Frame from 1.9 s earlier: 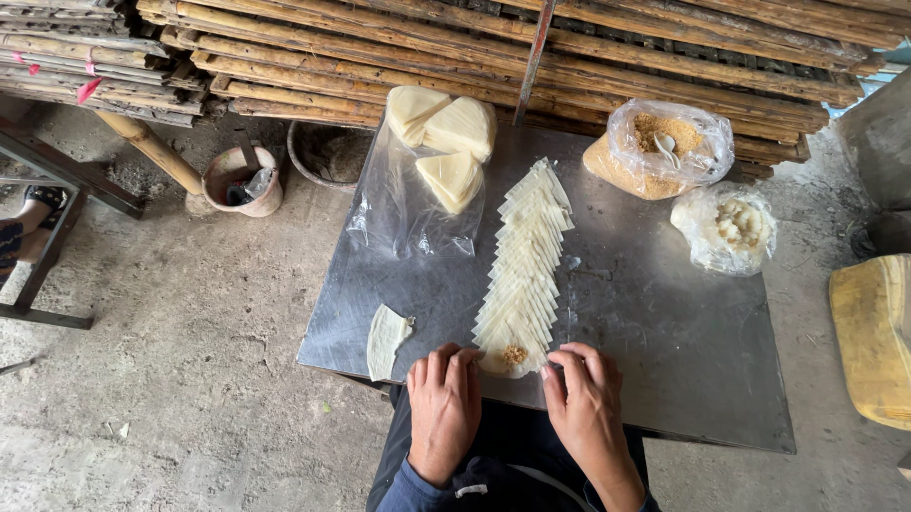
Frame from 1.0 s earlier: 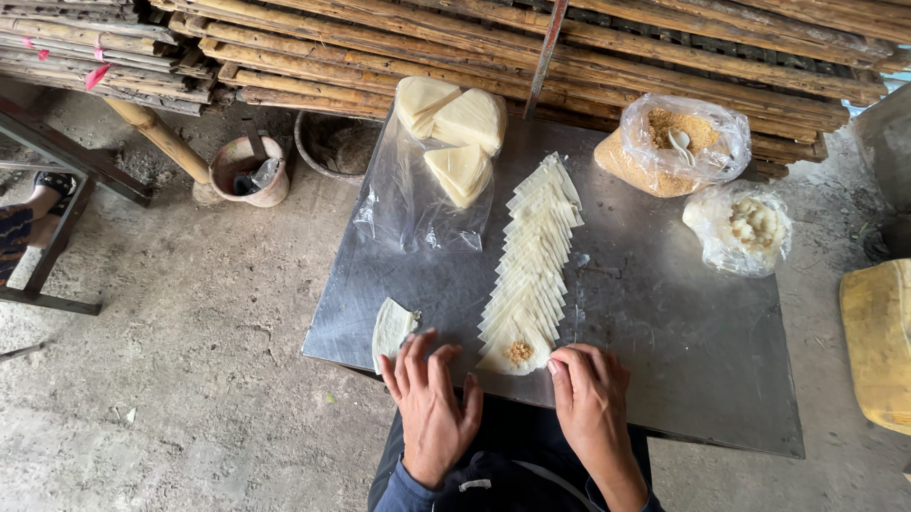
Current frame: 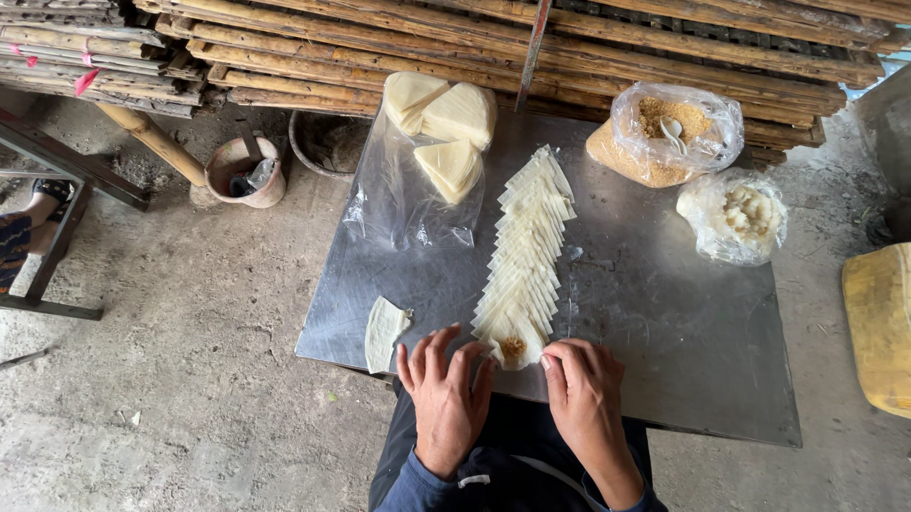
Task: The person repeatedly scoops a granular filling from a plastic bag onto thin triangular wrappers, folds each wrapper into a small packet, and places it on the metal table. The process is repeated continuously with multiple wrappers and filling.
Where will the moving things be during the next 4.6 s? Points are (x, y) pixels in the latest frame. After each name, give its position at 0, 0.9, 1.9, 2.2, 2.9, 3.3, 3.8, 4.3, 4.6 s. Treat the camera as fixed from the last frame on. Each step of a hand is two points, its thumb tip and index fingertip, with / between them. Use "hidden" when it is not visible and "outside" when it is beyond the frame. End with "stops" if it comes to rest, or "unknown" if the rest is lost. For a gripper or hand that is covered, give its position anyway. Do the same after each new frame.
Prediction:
left hand: (490, 365)/(479, 344) (504, 363)/(505, 345) (511, 367)/(512, 345) (505, 359)/(508, 339) (506, 341)/(507, 331) (509, 333)/(506, 323) (510, 348)/(505, 332) (506, 338)/(501, 332) (507, 338)/(504, 328)
right hand: (544, 358)/(547, 350) (535, 358)/(532, 347) (532, 359)/(523, 341) (524, 371)/(524, 344) (529, 345)/(527, 334) (527, 339)/(531, 332) (521, 350)/(522, 340) (520, 350)/(522, 332) (518, 340)/(520, 331)

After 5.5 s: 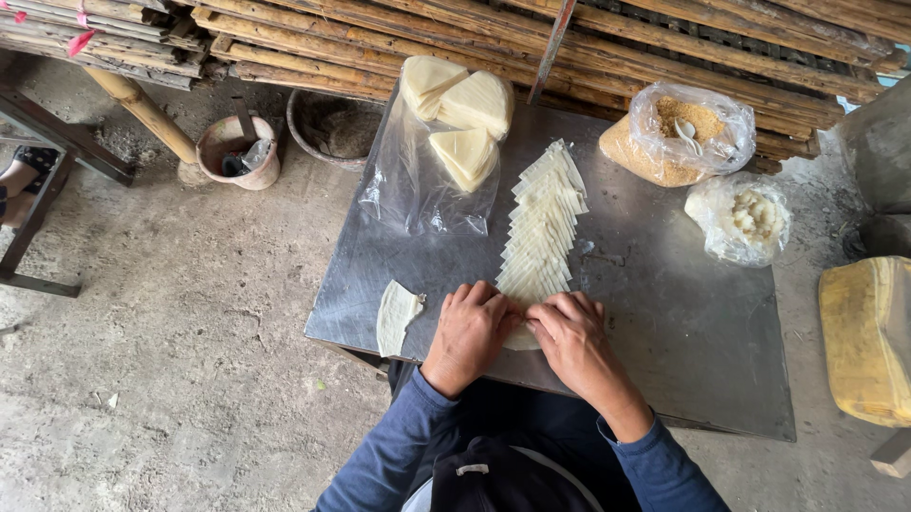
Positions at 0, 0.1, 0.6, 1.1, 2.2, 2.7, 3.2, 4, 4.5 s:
thin triangular wrapper: (521, 311) (521, 310) (521, 306) (521, 294) (557, 274) (526, 433) hidden hidden hidden
left hand: (515, 318)/(512, 310) (516, 318)/(511, 311) (520, 315)/(510, 309) (511, 302)/(511, 286) (507, 322)/(507, 312) (510, 320)/(507, 311) (497, 329)/(492, 315) (508, 338)/(498, 333) (500, 334)/(496, 322)
right hand: (529, 326)/(530, 314) (530, 326)/(530, 311) (531, 318)/(532, 308) (543, 326)/(533, 295) (564, 284)/(559, 277) (539, 431)/(528, 432) (529, 377)/(509, 383) (683, 162)/(701, 145) (725, 138)/(732, 130)

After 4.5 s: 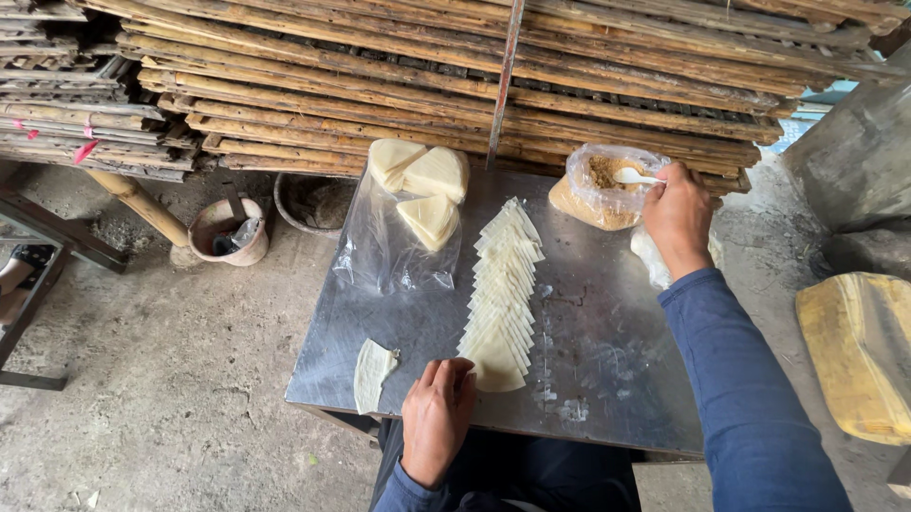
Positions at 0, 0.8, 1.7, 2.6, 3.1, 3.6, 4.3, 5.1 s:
white plastic spoon: (638, 178) (639, 184) (547, 318) (505, 370) (535, 338) (623, 184) stops
right hand: (657, 182)/(661, 175) (665, 185)/(659, 184) (590, 328)/(584, 323) (554, 386)/(547, 375) (578, 361)/(580, 355) (653, 200)/(639, 191) (524, 385)/(521, 371) (521, 383)/(521, 376)

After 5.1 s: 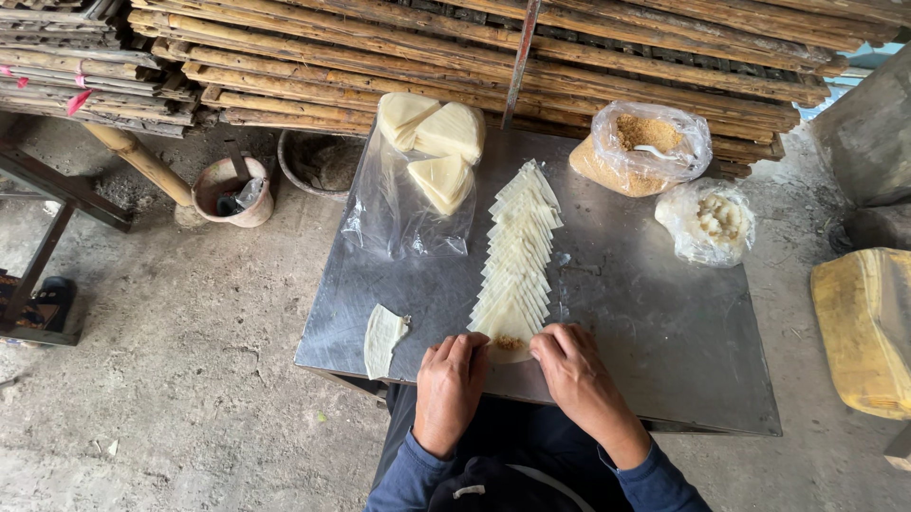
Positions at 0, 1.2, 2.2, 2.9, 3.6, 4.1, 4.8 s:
thin triangular wrapper: (508, 337) (540, 370) stops
left hand: (485, 349)/(481, 339) (513, 383)/(517, 368) (525, 387)/(526, 374) (529, 391)/(528, 377) (530, 393)/(531, 378) (534, 392)/(535, 378) (538, 407)/(541, 382)
right hand: (535, 354)/(535, 347) (567, 405)/(573, 382) (562, 404)/(567, 380) (556, 410)/(562, 391) (568, 405)/(567, 390) (568, 388)/(573, 368) (553, 406)/(553, 379)

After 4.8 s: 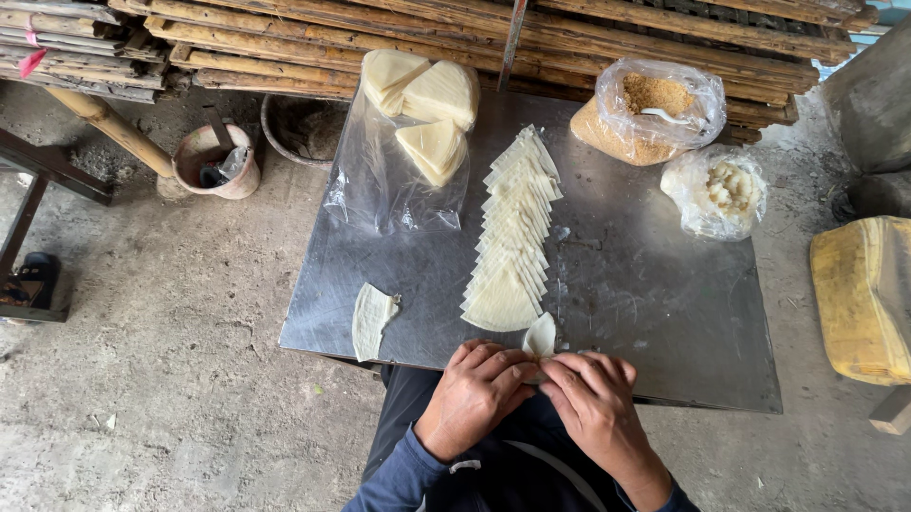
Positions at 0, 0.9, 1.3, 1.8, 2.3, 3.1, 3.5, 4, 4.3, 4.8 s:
thin triangular wrapper: (538, 350) (534, 338) (535, 340) (534, 337) (533, 333) (536, 331) (543, 351) (532, 348) (531, 336) (530, 442)
left hand: (530, 391)/(533, 365) (525, 349)/(524, 334) (527, 365)/(524, 348) (523, 348)/(516, 340) (527, 344)/(515, 336) (522, 340)/(518, 329) (526, 359)/(531, 338) (484, 338)/(484, 314) (471, 328)/(463, 301) (472, 327)/(464, 318)
right hand: (545, 388)/(545, 361) (545, 354)/(542, 339) (539, 360)/(538, 350) (535, 357)/(539, 346) (536, 351)/(538, 337) (540, 345)/(542, 327) (546, 380)/(549, 347) (523, 397)/(544, 338) (528, 364)/(544, 317) (535, 444)/(532, 424)

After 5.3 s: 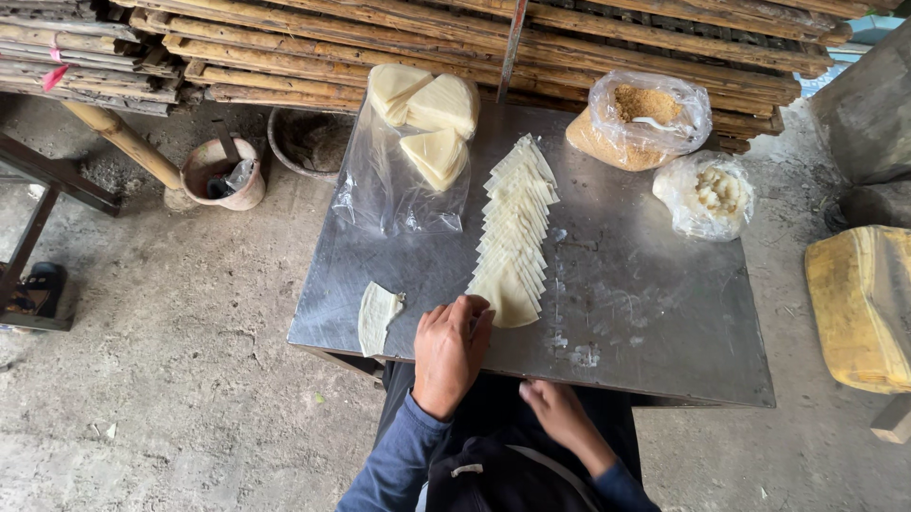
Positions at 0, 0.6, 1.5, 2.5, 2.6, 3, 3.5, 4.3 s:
thin triangular wrapper: (508, 302) (517, 297) (528, 305) (536, 324) stops
left hand: (489, 314)/(481, 308) (510, 300)/(504, 288) (513, 320)/(507, 300) (515, 332)/(510, 310) (516, 331)/(511, 312) (519, 333)/(511, 320) (514, 336)/(507, 323) (511, 338)/(508, 322)
right hand: (524, 389)/(522, 380) (509, 313)/(518, 281) (530, 343)/(527, 321) (556, 349)/(562, 329) (559, 348)/(566, 328) (670, 178)/(692, 150) (680, 117)/(678, 111) (696, 129)/(695, 129)

